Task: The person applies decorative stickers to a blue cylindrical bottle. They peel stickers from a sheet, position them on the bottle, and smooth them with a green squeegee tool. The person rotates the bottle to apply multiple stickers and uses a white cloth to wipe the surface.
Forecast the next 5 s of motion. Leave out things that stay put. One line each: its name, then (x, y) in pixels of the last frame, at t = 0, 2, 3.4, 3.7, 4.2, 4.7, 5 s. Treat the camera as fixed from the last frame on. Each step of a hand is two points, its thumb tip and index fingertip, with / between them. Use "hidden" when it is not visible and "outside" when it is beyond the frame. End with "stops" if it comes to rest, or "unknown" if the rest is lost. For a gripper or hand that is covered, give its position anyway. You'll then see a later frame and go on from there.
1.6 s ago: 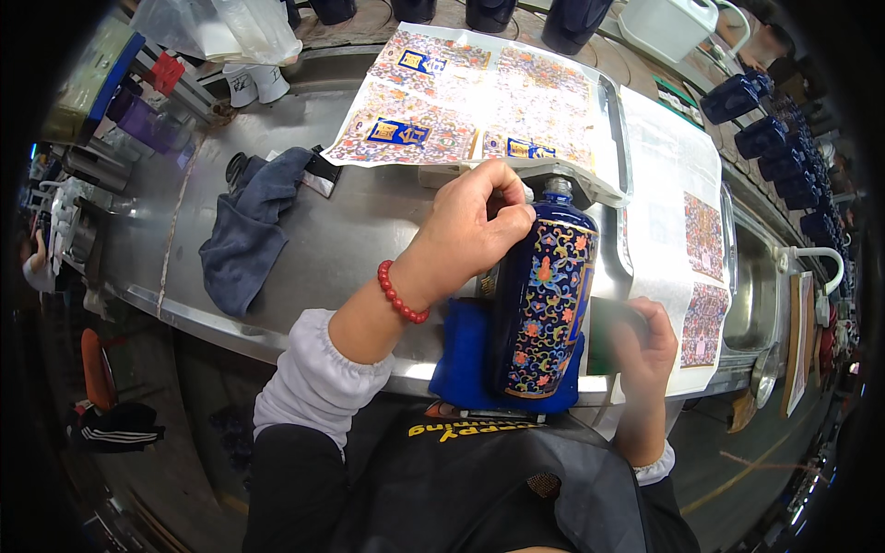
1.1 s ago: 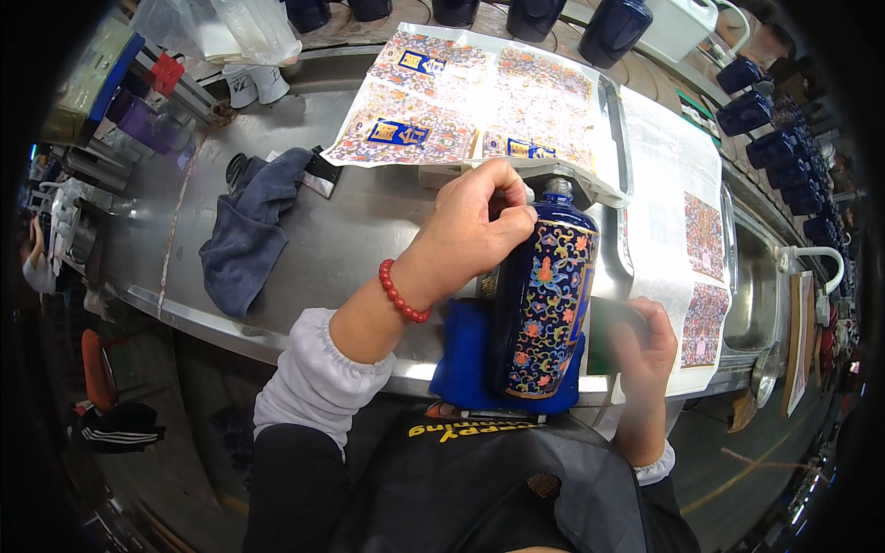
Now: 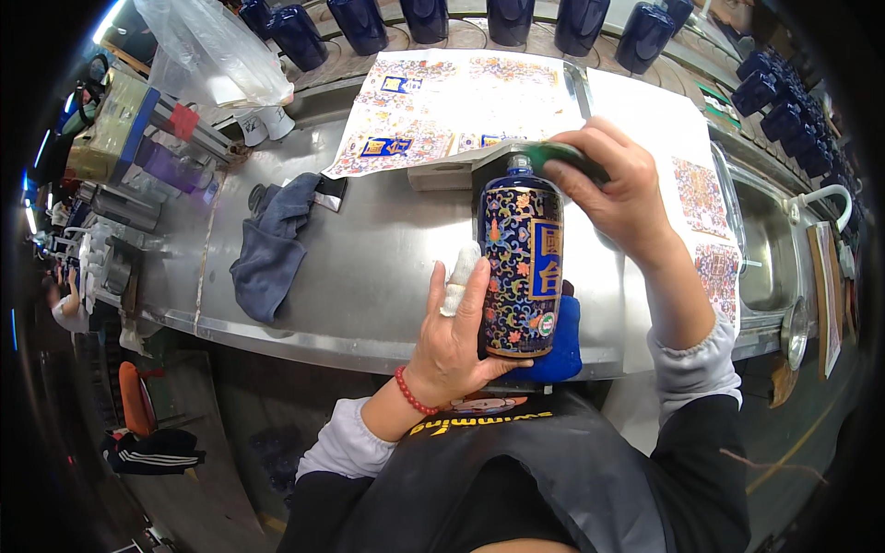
green squeegee: (564, 159) (566, 335) (588, 328) (592, 327) (571, 330) (608, 314) hidden
decal sheet with white cover paper: (671, 200) (671, 200) (671, 200) (671, 200) (671, 200) (671, 200) (679, 244)
left hand: (530, 360)/(478, 260) (528, 401)/(497, 310) (501, 338)/(532, 297) (520, 345)/(555, 312) (501, 337)/(537, 305) (523, 363)/(525, 301) (508, 358)/(484, 291)
right hand: (537, 216)/(535, 195) (568, 317)/(568, 305) (603, 307)/(594, 297) (607, 306)/(599, 297) (578, 311)/(569, 299) (615, 304)/(606, 282) (623, 267)/(639, 251)

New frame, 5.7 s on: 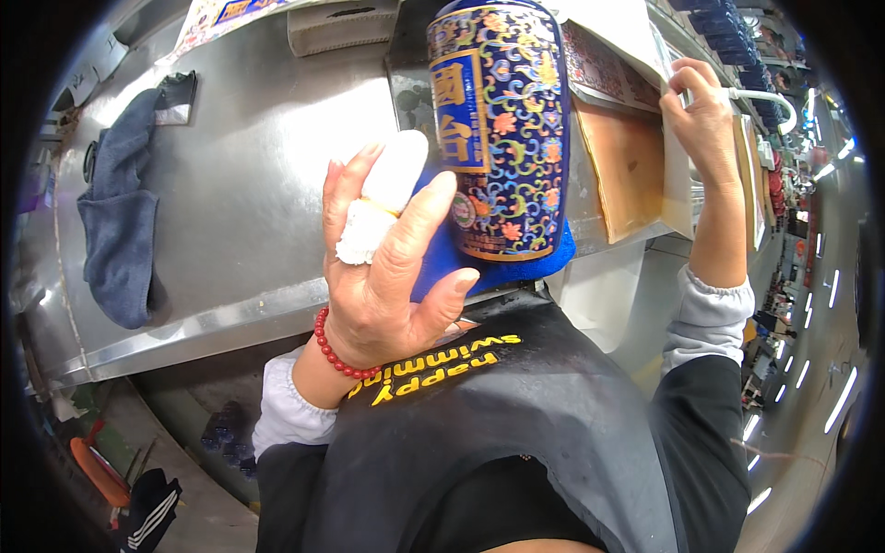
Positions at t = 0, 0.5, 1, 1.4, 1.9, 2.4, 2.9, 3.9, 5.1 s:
blue bottle with floral decal: (501, 127) (503, 119) (506, 124) (500, 112) (500, 112) (500, 112) (496, 117) (512, 119) (469, 98)
green squeegee: hidden hidden hidden hidden hidden hidden hidden (613, 142) (559, 152)
decal sheet with white cover paper: (664, 104) (623, 66) (613, 92) stops
left hand: (471, 270)/(446, 180) (511, 306)/(455, 137) (621, 230)/(551, 54) (545, 150)/outside (368, 66)/(368, 25) (371, 53)/outside (560, 259)/(485, 95) (569, 232)/(485, 40) (481, 231)/(549, 172)
right hand: (670, 91)/(674, 88) (639, 108)/(643, 100) (559, 147)/(552, 87) (571, 156)/(571, 100) (555, 191)/(555, 141) (539, 189)/(534, 147) (537, 174)/(536, 137) (628, 116)/(618, 99) (578, 129)/(559, 105)

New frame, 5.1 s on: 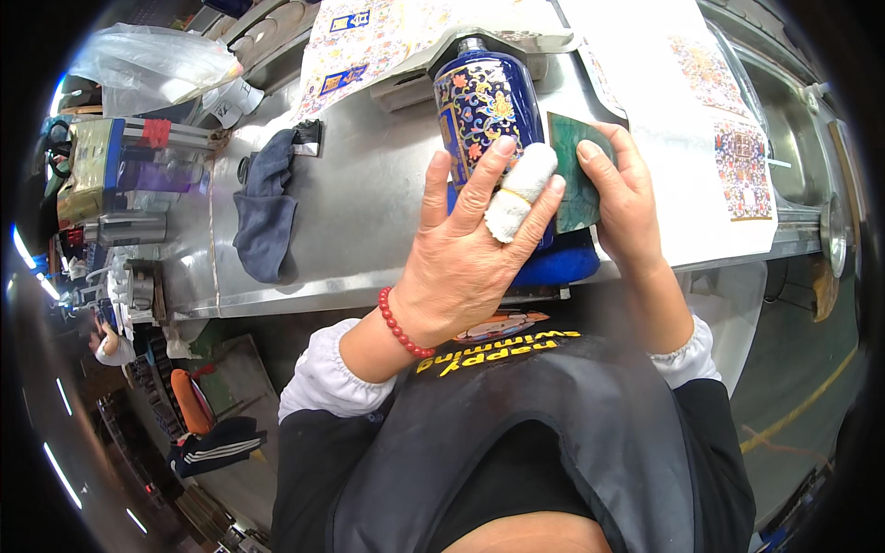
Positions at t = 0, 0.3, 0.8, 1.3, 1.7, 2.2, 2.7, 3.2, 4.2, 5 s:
blue bottle with floral decal: (494, 135) (491, 143) (496, 148) (496, 146) (502, 145) (505, 148) (505, 146) (513, 146) (510, 152) (502, 147)
green squeegee: (575, 170) (572, 171) (592, 188) (569, 227) (539, 258) (554, 241) (542, 251) (539, 280) (489, 100) (533, 252)
left hand: (510, 240)/(549, 187) (502, 246)/(526, 209) (507, 248)/(463, 160) (516, 244)/(449, 147) (529, 244)/(459, 133) (542, 245)/(443, 128) (514, 260)/(454, 138) (518, 269)/(452, 150) (534, 252)/(452, 149) (521, 291)/(465, 165)
right hand: (584, 146)/(574, 127) (582, 147)/(573, 127) (587, 163)/(586, 138) (572, 202)/(577, 185) (559, 262)/(540, 250) (568, 279)/(550, 268) (573, 270)/(555, 253) (577, 283)/(552, 268) (499, 149)/(486, 130) (552, 212)/(533, 189)

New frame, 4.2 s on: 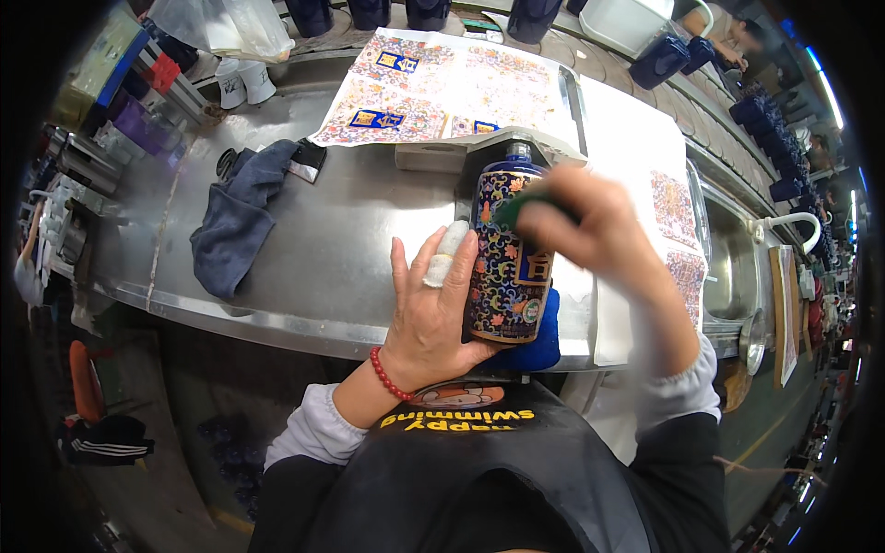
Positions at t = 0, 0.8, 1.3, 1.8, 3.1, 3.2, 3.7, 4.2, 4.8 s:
blue bottle with floral decal: (510, 249) (512, 244) (518, 247) (519, 250) (473, 239) (469, 237) (438, 233) (445, 235) (456, 238)
green squeegee: (532, 209) (521, 342) (588, 255) (604, 258) (551, 319) (555, 327) (554, 336) (546, 336) (548, 329)
left hand: (508, 340)/(474, 235) (498, 372)/(484, 253) (522, 297)/(547, 241) (539, 283)/(556, 234) (465, 334)/(418, 250) (460, 330)/(417, 251) (432, 327)/(398, 261) (437, 319)/(415, 268) (441, 322)/(411, 259)
right hand: (524, 252)/(522, 234) (541, 312)/(537, 291) (591, 244)/(589, 242) (610, 235)/(604, 234) (553, 319)/(554, 305) (557, 325)/(559, 311) (551, 345)/(554, 326) (548, 344)/(543, 324) (548, 330)/(548, 313)

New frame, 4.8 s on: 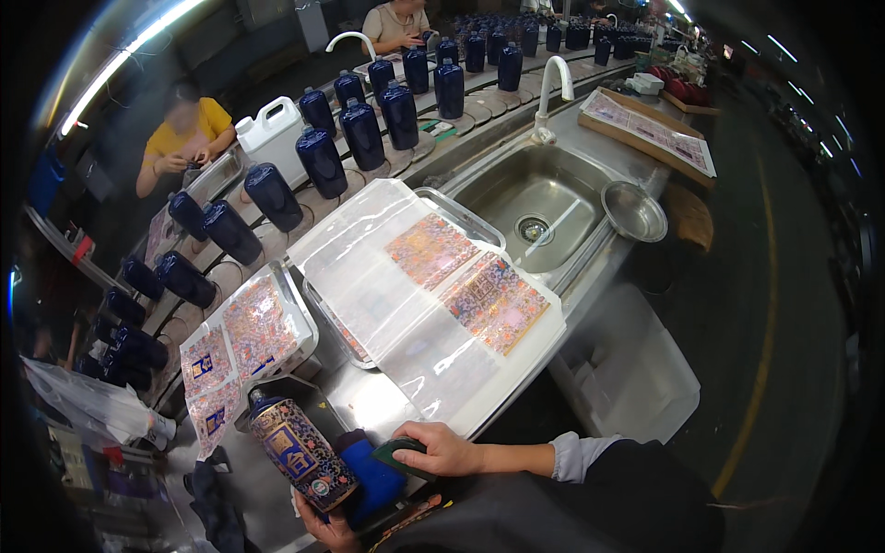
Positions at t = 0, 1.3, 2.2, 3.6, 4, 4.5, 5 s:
green squeegee: (401, 453) (316, 471) (347, 452) (294, 411) (283, 407) (316, 444) (332, 456)
left hand: (332, 505)/(297, 479) (356, 495)/(293, 464) (359, 494)/(288, 464) (360, 489)/(282, 464) (361, 489)/(281, 464) (362, 486)/(282, 462) (365, 497)/(278, 461)
right hand: (397, 457)/(394, 443) (337, 489)/(319, 479) (338, 443)/(338, 436) (276, 402)/(269, 381) (266, 396)/(260, 376) (304, 436)/(291, 412) (321, 448)/(305, 422)

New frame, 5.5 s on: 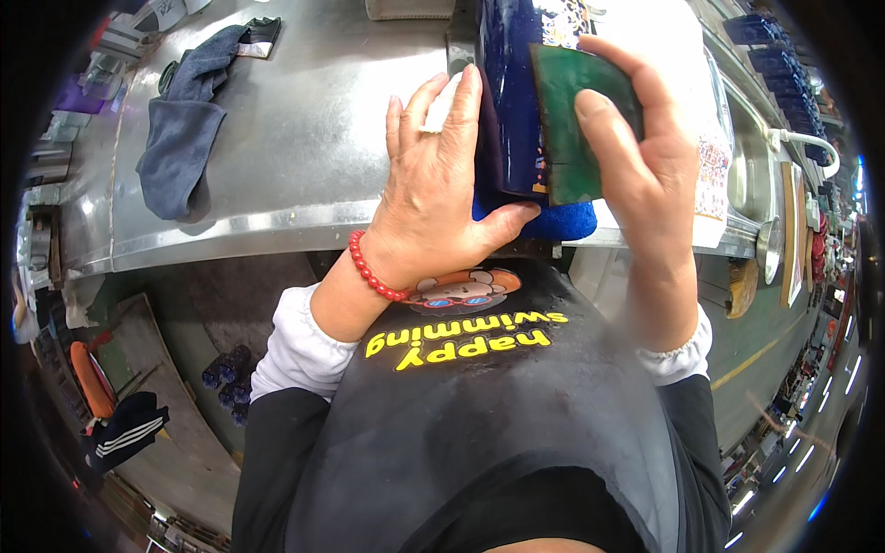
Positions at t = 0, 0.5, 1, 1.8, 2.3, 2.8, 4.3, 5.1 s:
blue bottle with floral decal: (523, 90) (536, 107) (536, 94) (538, 78) (579, 68) (556, 86) (546, 79) (546, 79)
green squeegee: (577, 122) (529, 273) (553, 263) (607, 33) (631, 123) (561, 91) hidden hidden
left hand: (528, 209)/(473, 64) (530, 203)/(464, 71) (523, 199)/(465, 69) (528, 211)/(471, 59) (559, 184)/(558, 97) (521, 212)/(521, 87) unknown
right hand: (591, 101)/(590, 53) (559, 286)/(543, 259) (575, 260)/(568, 248) (606, 53)/(605, 29) (625, 132)/(626, 108) (580, 87)/(573, 77) (646, 319)/(662, 301) (780, 301)/(821, 300)

